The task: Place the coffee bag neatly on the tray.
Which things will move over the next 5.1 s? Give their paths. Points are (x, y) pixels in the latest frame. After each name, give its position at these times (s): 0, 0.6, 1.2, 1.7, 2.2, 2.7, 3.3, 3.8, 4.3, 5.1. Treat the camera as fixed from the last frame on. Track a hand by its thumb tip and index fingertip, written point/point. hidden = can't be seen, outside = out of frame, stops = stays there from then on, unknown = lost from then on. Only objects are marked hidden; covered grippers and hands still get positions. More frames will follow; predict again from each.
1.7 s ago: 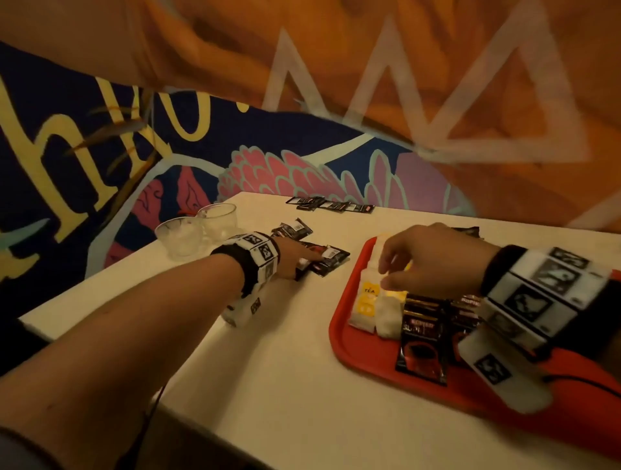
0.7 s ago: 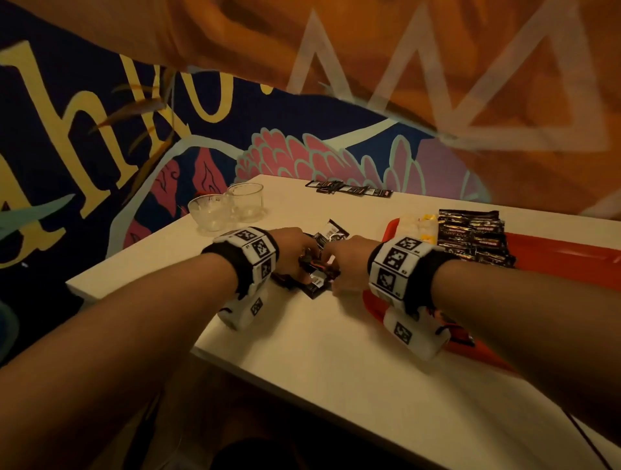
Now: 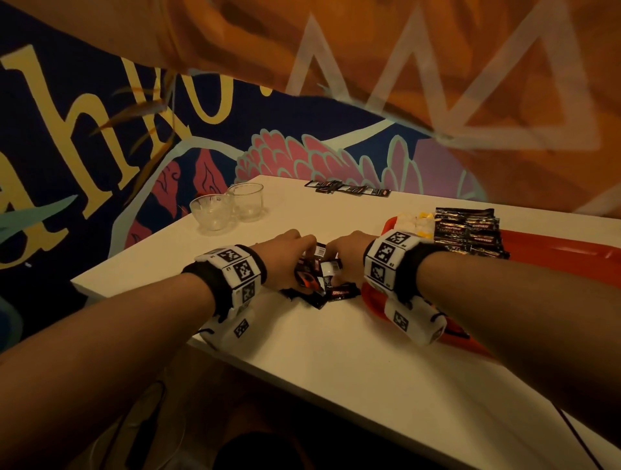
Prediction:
bunch of black coffee sachets: (317, 277) (313, 276) (311, 282) (312, 255) (327, 247) (449, 183) (538, 165) (546, 156) (537, 140) (544, 174)
left hand: (312, 292)/(310, 257) (311, 294)/(305, 251) (323, 281)/(296, 278) (314, 255)/(308, 247) (335, 247)/(313, 239) (455, 180)/(465, 168) (533, 167)/(569, 151) (547, 153)/(575, 139) (527, 142)/(564, 116) (553, 165)/(583, 153)
right hand: (330, 282)/(327, 263) (324, 281)/(335, 266) (334, 268)/(318, 261) (342, 246)/(346, 233) (380, 233)/(372, 222) (434, 243)/(427, 156) (524, 199)/(536, 160) (516, 203)/(537, 152) (516, 166)/(522, 138) (518, 232)/(533, 156)

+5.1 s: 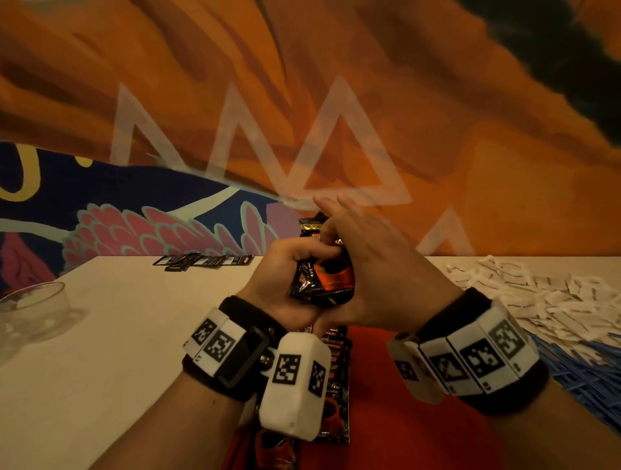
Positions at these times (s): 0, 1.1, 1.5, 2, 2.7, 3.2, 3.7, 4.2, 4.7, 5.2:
bunch of black coffee sachets: (322, 266) (328, 254) (330, 262) (322, 256) (327, 265) (325, 268) (333, 258) (332, 260) (332, 263) (331, 250)
left hand: (335, 250)/(355, 238) (330, 240)/(354, 227) (308, 203)/(363, 223) (301, 199)/(354, 220) (339, 230)/(355, 230) (330, 222)/(360, 240) (324, 220)/(357, 232) (309, 205)/(365, 230) (313, 206)/(361, 226) (336, 245)/(351, 227)
right hand: (313, 334)/(317, 242) (311, 296)/(331, 246) (306, 315)/(325, 246) (292, 293)/(329, 249) (312, 325)/(309, 228) (307, 323)/(342, 259) (313, 304)/(337, 249) (313, 316)/(343, 257) (310, 316)/(339, 257) (309, 300)/(334, 239)

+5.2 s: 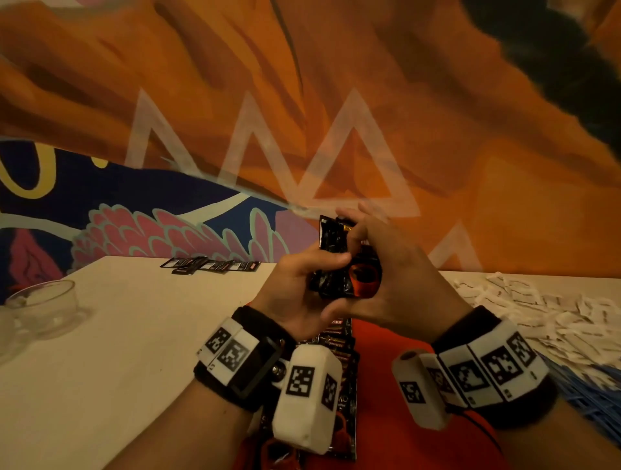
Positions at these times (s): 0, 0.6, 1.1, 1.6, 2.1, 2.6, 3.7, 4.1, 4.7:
bunch of black coffee sachets: (345, 262) (343, 262) (350, 265) (353, 267) (348, 276) (316, 259) (257, 245) (243, 230) (259, 245)
black Kopiko coffee sachet: hidden hidden hidden hidden hidden hidden (324, 336) (336, 423) (334, 437)
left hand: (351, 257)/(365, 239) (341, 240)/(370, 244) (339, 231)/(375, 238) (332, 230)/(373, 241) (354, 249)/(377, 254) (333, 264)/(346, 217) (276, 218)/(267, 212) (258, 206)/(248, 200) (280, 220)/(270, 222)
right hand: (322, 311)/(349, 251) (315, 313)/(352, 242) (320, 308)/(357, 250) (323, 307)/(341, 230) (322, 317)/(321, 242) (335, 262)/(346, 225) (337, 334)/(349, 333) (349, 422)/(357, 416) (351, 426)/(369, 405)

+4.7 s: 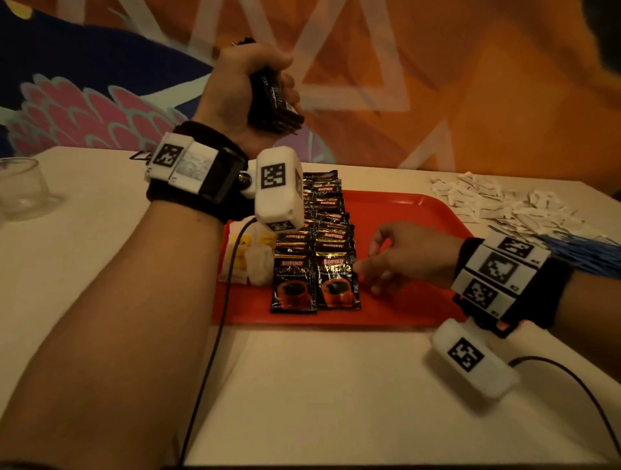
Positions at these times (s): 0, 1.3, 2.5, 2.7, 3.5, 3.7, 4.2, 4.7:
bunch of black coffee sachets: (271, 97) (260, 187) (219, 219) (221, 224) (170, 222) (179, 236) (196, 208) (226, 154)
red plastic tray: (364, 255) (364, 255) (364, 255) (364, 255) (364, 255) (369, 258) (346, 223) (348, 218)
black Kopiko coffee sachet: (337, 281) (319, 242) stops
black Kopiko coffee sachet: hidden (290, 164) (295, 275) (290, 276) (277, 240) stops
left hand: (294, 67)/(284, 68) (275, 156)/(272, 146) (241, 184)/(234, 177) (242, 189)/(233, 189) (198, 223)/(201, 220) (204, 248)/(210, 245) (217, 224)/(216, 219) (242, 136)/(240, 137)
right hand: (353, 270)/(367, 256) (296, 213)/(295, 190) (309, 279)/(315, 277) (302, 287)/(313, 291) (379, 284)/(378, 252) (383, 281)/(377, 248) (357, 247)/(355, 221) (327, 190)/(333, 179)

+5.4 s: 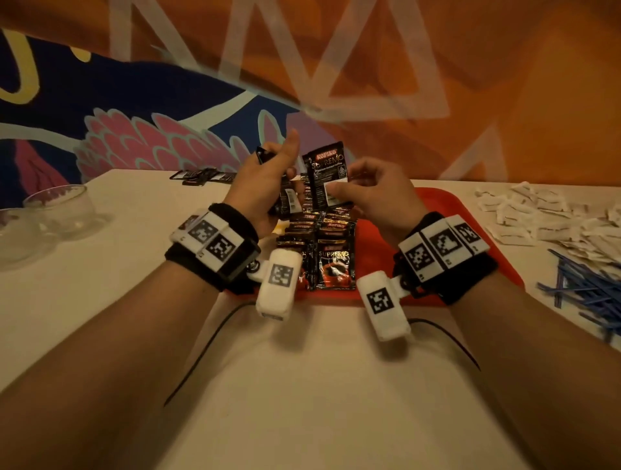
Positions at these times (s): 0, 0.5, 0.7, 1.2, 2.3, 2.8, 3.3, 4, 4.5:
bunch of black coffee sachets: (285, 191) (286, 208) (284, 213) (266, 211) (266, 211) (278, 192) (265, 177) (262, 206) (235, 207)
black Kopiko coffee sachet: (327, 176) (308, 187) (314, 199) (335, 246) (331, 271) stops
black Kopiko coffee sachet: hidden hidden hidden hidden hidden (312, 202) (298, 178) (292, 216) (290, 262)
left hand: (300, 134)/(292, 161) (296, 179)/(292, 169) (300, 180)/(298, 174) (277, 172)/(274, 174) (275, 200)/(280, 179) (314, 188)/(312, 181) (301, 167)/(295, 163) (285, 166)/(287, 168) (248, 165)/(245, 167)
right hand: (325, 189)/(341, 181) (305, 186)/(317, 181) (314, 202)/(319, 194) (346, 245)/(351, 239) (328, 226)/(347, 226) (311, 215)/(326, 206) (293, 204)/(307, 196) (301, 227)/(312, 228) (299, 270)/(310, 273)

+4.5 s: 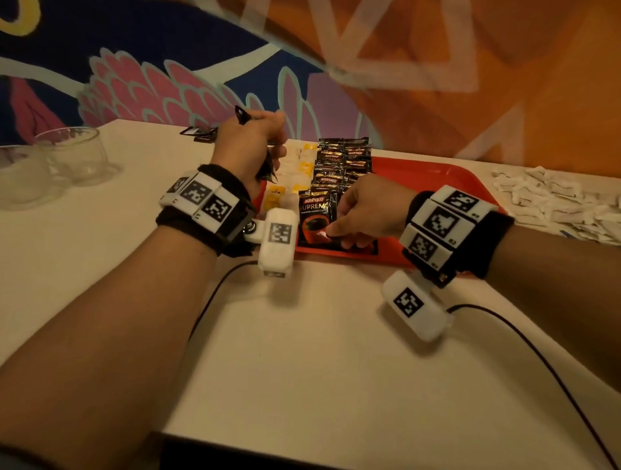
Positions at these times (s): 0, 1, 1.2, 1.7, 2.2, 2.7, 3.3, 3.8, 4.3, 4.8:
bunch of black coffee sachets: (263, 160) (300, 159) (301, 161) (295, 147) (303, 162) (294, 171) (298, 176) (291, 163) hidden hidden
black Kopiko coffee sachet: hidden (327, 135) (334, 134) (326, 128) (340, 167) (361, 223) (357, 225) (357, 227) (357, 229) (359, 220)
left hand: (280, 117)/(278, 118) (330, 135)/(330, 134) (331, 130)/(334, 131) (320, 115)/(319, 117) (330, 136)/(334, 128) (322, 153)/(326, 151) (314, 145)/(319, 148) (318, 191)/(302, 186) (327, 219)/(318, 198) (322, 217)/(313, 194)
right hand: (325, 229)/(335, 232) (330, 156)/(342, 154) (330, 162)/(343, 155) (327, 163)/(333, 152) (341, 175)/(352, 165) (367, 228)/(374, 225) (355, 220)/(378, 220) (355, 234)/(356, 220) (352, 235)/(363, 228) (356, 229)/(370, 222)

